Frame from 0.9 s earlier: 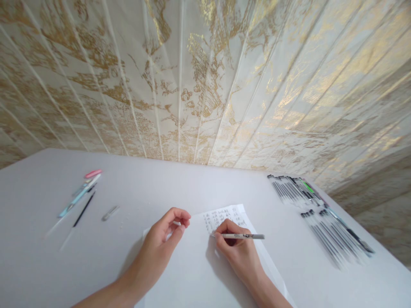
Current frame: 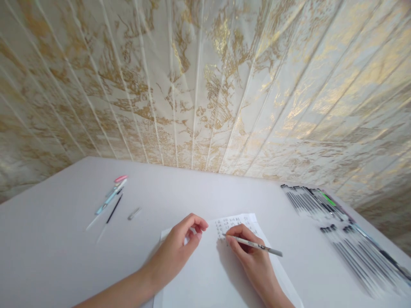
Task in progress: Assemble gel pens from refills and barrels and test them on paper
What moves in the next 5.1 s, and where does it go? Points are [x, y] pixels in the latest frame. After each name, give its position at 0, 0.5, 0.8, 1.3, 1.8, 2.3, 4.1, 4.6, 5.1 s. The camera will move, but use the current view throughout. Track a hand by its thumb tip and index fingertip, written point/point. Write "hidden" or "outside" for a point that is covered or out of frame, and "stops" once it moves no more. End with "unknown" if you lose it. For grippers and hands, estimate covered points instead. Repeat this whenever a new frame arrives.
white and grey patterned gel pen: [252, 245] [256, 253] [253, 247] [258, 254] [250, 256] [242, 258] [356, 270] stops
clear grey pen cap: [134, 213] [134, 213] [155, 222] [202, 241] [203, 246] [203, 250] [384, 304] stops
left hand: [200, 232]/[206, 231] [96, 191]/[99, 188] [139, 215]/[137, 219] [202, 245]/[205, 250] [202, 248]/[209, 251] [200, 248]/[201, 258] unknown
right hand: [229, 236]/[229, 243] [232, 236]/[231, 238] [235, 234]/[234, 236] [234, 239]/[232, 243] [230, 243]/[228, 253] [223, 248]/[222, 250] [208, 245]/[199, 247] [209, 248]/[200, 251] [204, 245]/[197, 245]

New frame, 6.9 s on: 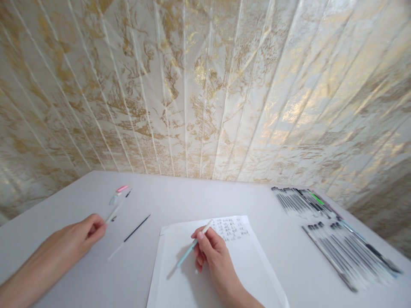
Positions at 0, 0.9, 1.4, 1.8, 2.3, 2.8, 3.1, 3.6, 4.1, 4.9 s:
light blue and white pen barrel: [193, 246] [191, 239] [191, 239] [201, 239] [195, 243] [197, 240] [199, 235] [201, 234] [198, 233] [200, 229]
clear refill with black tip: hidden [171, 198] [174, 201] [206, 207] [198, 225] [192, 218] [188, 214] hidden hidden hidden
white pen tip cone: hidden [118, 193] [118, 193] hidden hidden hidden [178, 210] [185, 218] [182, 220] [177, 218]
right hand: [200, 230]/[194, 241] [192, 240]/[186, 247] [192, 239]/[186, 246] [204, 233]/[193, 237] [200, 238]/[191, 244] [198, 235]/[189, 239] [198, 235]/[197, 236] [200, 237]/[199, 238] [200, 232]/[198, 244] [203, 228]/[204, 238]

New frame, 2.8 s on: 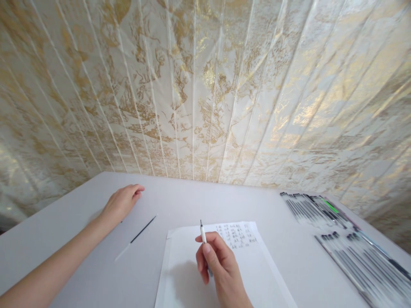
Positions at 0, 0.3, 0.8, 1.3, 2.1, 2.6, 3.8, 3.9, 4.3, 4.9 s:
light blue and white pen barrel: [206, 246] [207, 240] [208, 240] [205, 239] [208, 234] [208, 236] [206, 237] [206, 237] [274, 240] [249, 244]
white pen tip cone: hidden [186, 214] [193, 223] [190, 225] [185, 222] [185, 224] [180, 221] [180, 221] [234, 212] [222, 240]
left hand: [144, 196]/[146, 196] [185, 212]/[186, 213] [190, 218]/[191, 218] [191, 223]/[193, 226] [187, 220]/[188, 221] [184, 218]/[184, 221] [184, 224]/[192, 216] [185, 223]/[194, 217] [217, 231]/[220, 218] [195, 228]/[192, 252]
right hand: [206, 241]/[196, 244] [205, 240]/[203, 241] [207, 242]/[206, 243] [207, 237]/[205, 250] [210, 233]/[210, 243] [209, 234]/[211, 246] [211, 231]/[209, 246] [213, 230]/[213, 243] [244, 220]/[239, 219] [229, 244]/[232, 251]

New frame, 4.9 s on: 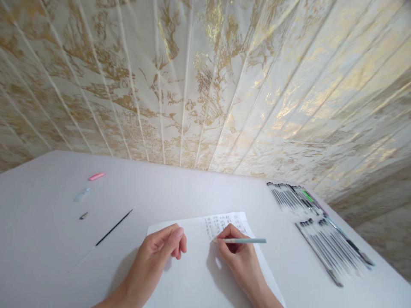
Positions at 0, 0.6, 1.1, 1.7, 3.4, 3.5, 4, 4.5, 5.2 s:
light blue and white pen barrel: [241, 240] [239, 243] [240, 243] [241, 242] [239, 257] [236, 262] [229, 269] [233, 275] [238, 260]
clear blue pen cap: [82, 194] [82, 194] [82, 194] [82, 194] hidden [151, 205] [194, 226] [198, 234] [194, 226]
white pen tip cone: [215, 240] [214, 242] [215, 241] [216, 242] [214, 221] [211, 221] [203, 235] [204, 242] [204, 234]
left hand: [183, 227]/[179, 255] [182, 225]/[182, 244] [183, 227]/[183, 246] [183, 227]/[183, 246] [125, 189]/[121, 193] [156, 200]/[157, 198] [194, 221]/[191, 220] [202, 232]/[198, 236] [192, 222]/[190, 220]
right hand: [220, 240]/[223, 247] [218, 244]/[220, 250] [219, 244]/[222, 251] [220, 244]/[225, 251] [230, 244]/[227, 242] [228, 253]/[228, 253] [222, 261]/[220, 266] [225, 268]/[220, 276] [229, 260]/[223, 255]

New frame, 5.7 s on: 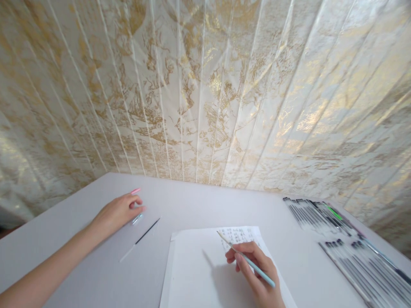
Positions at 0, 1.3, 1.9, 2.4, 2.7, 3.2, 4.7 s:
light blue and white pen barrel: [247, 260] [240, 261] [240, 252] [242, 250] [237, 253] [232, 248] [232, 251]
clear blue pen cap: [137, 219] [137, 219] [137, 219] [137, 219] [137, 219] [170, 214] [215, 228]
pink pen cap: [135, 191] [203, 251] [201, 244] [144, 198] [134, 208] stops
white pen tip cone: [220, 234] [214, 255] [212, 245] [214, 241] [210, 234] [215, 230] [217, 236]
left hand: [143, 207]/[139, 208] [207, 251]/[203, 252] [204, 244]/[200, 246] [151, 200]/[151, 201] [140, 207]/[137, 207] [171, 216]/[170, 214] [218, 231]/[218, 236]
right hand: [239, 256]/[234, 254] [231, 258]/[226, 260] [237, 248]/[232, 250] [239, 245]/[234, 248] [239, 250]/[228, 246] [234, 250]/[227, 239] [230, 253]/[225, 254]

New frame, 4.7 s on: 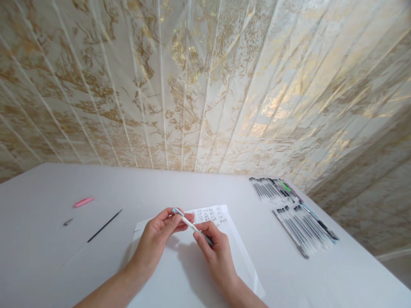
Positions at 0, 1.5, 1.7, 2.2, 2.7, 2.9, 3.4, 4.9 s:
white and grey patterned gel pen: [289, 233] [289, 233] [273, 210] [240, 207] [176, 220] [176, 222] [168, 221] [338, 228]
clear grey pen cap: [304, 253] [303, 251] [282, 241] [222, 215] [160, 211] [159, 209] [138, 198] [329, 239]
light blue and white pen barrel: [198, 231] [287, 218] [280, 218] [255, 195] [204, 222] [200, 230] [195, 257] [375, 216]
clear blue pen cap: [178, 212] [172, 214] [175, 215] [183, 241] hidden hidden hidden hidden
white pen tip cone: [184, 219] hidden hidden [250, 182] [205, 209] [198, 221] [190, 266] [369, 203]
left hand: [183, 214]/[184, 219] [172, 210]/[172, 211] [174, 212]/[176, 215] [189, 223]/[190, 231] [163, 203]/[167, 209] [158, 198]/[163, 206] [145, 187]/[152, 195] [173, 206]/[177, 212]
right hand: [195, 233]/[192, 235] [287, 220]/[286, 223] [282, 221]/[281, 222] [247, 202]/[249, 206] [188, 221]/[188, 225] [186, 225]/[180, 234] [183, 234]/[174, 227] [326, 218]/[336, 228]

